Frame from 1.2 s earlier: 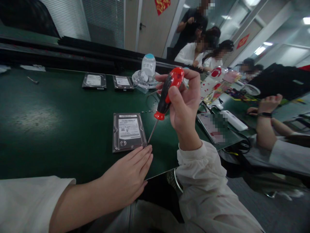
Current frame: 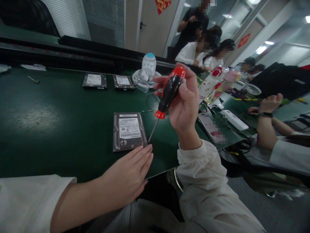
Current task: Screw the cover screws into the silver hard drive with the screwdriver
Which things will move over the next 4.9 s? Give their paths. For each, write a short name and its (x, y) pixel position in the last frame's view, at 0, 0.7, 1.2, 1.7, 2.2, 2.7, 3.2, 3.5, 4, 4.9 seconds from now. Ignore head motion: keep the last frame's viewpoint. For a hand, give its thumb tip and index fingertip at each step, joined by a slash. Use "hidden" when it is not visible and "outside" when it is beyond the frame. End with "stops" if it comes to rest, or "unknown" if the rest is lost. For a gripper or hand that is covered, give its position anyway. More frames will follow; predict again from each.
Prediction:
red and black screwdriver: (167, 99) (168, 100) (166, 99) (173, 103) (168, 100) (167, 99) (166, 99) (174, 103) (169, 101) (171, 102)
right hand: (180, 83)/(176, 71) (171, 87)/(177, 67) (176, 86)/(175, 70) (176, 83)/(180, 81) (183, 83)/(172, 67) (179, 83)/(176, 79) (182, 84)/(174, 68) (179, 81)/(176, 78) (179, 83)/(175, 80) (183, 79)/(180, 76)

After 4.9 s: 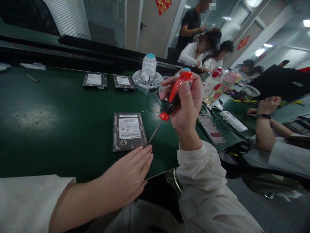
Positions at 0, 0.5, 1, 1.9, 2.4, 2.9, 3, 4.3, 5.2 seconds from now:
right hand: (184, 80)/(181, 77) (188, 80)/(176, 74) (175, 88)/(180, 73) (179, 82)/(177, 68) (176, 85)/(180, 77) (172, 88)/(182, 79) (173, 89)/(180, 76) (175, 86)/(182, 73) (183, 85)/(175, 71)

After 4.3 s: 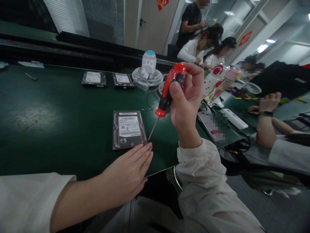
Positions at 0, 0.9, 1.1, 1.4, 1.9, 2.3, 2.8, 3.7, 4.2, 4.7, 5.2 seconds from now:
right hand: (174, 82)/(182, 69) (182, 82)/(175, 67) (183, 81)/(183, 65) (177, 85)/(184, 71) (181, 81)/(185, 68) (182, 78)/(180, 77) (175, 83)/(179, 72) (175, 83)/(181, 69) (179, 79)/(182, 73) (178, 80)/(175, 67) (170, 84)/(180, 67)

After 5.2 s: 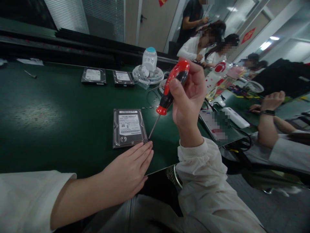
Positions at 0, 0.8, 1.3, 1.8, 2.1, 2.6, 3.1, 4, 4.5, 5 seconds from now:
red and black screwdriver: (169, 95) (172, 96) (169, 95) (174, 96) (171, 96) (169, 95) (169, 95) (166, 94) (189, 85) (163, 134)
right hand: (172, 81)/(182, 63) (180, 76)/(183, 72) (187, 75)/(184, 69) (190, 75)/(187, 71) (189, 72)/(183, 59) (178, 80)/(184, 64) (182, 76)/(180, 61) (176, 75)/(173, 61) (209, 74)/(219, 66) (160, 142)/(163, 144)

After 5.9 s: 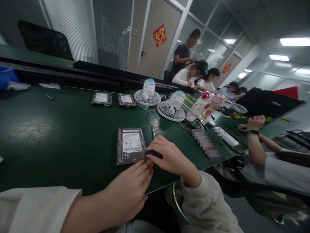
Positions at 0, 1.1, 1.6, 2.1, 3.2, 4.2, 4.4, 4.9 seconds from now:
red and black screwdriver: (155, 142) (155, 142) (155, 142) (155, 142) (155, 142) (155, 142) (155, 142) (160, 151)
small silver screw: hidden (146, 158) hidden hidden hidden (154, 129) (159, 129) hidden
left hand: (152, 195)/(154, 172) (152, 195)/(153, 172) (152, 194)/(154, 172) (151, 194)/(152, 174) (151, 193)/(152, 174) (151, 195)/(154, 172) (150, 195)/(154, 172) (147, 181)/(152, 169)
right hand: (147, 155)/(147, 153) (149, 155)/(149, 158) (147, 159)/(149, 162) (146, 161)/(149, 163) (147, 160)/(150, 164) (153, 129)/(155, 127) (156, 131)/(157, 127) (158, 153)/(153, 152)

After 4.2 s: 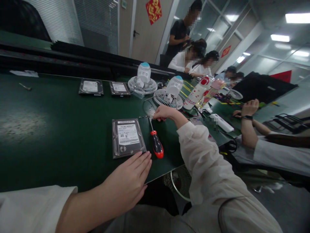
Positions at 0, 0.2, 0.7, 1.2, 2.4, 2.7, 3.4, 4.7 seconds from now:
red and black screwdriver: (155, 140) (155, 140) (155, 140) hidden (171, 94) (156, 96) (145, 103) (145, 105)
left hand: (151, 184)/(153, 162) (150, 183)/(153, 162) (146, 173)/(151, 160) (115, 158)/(103, 145) (130, 150)/(124, 141) (129, 150)/(126, 148) (130, 150)/(127, 152) (130, 150)/(127, 153)
right hand: (151, 119)/(152, 117) (154, 121)/(155, 117) (156, 143)/(152, 142) unknown

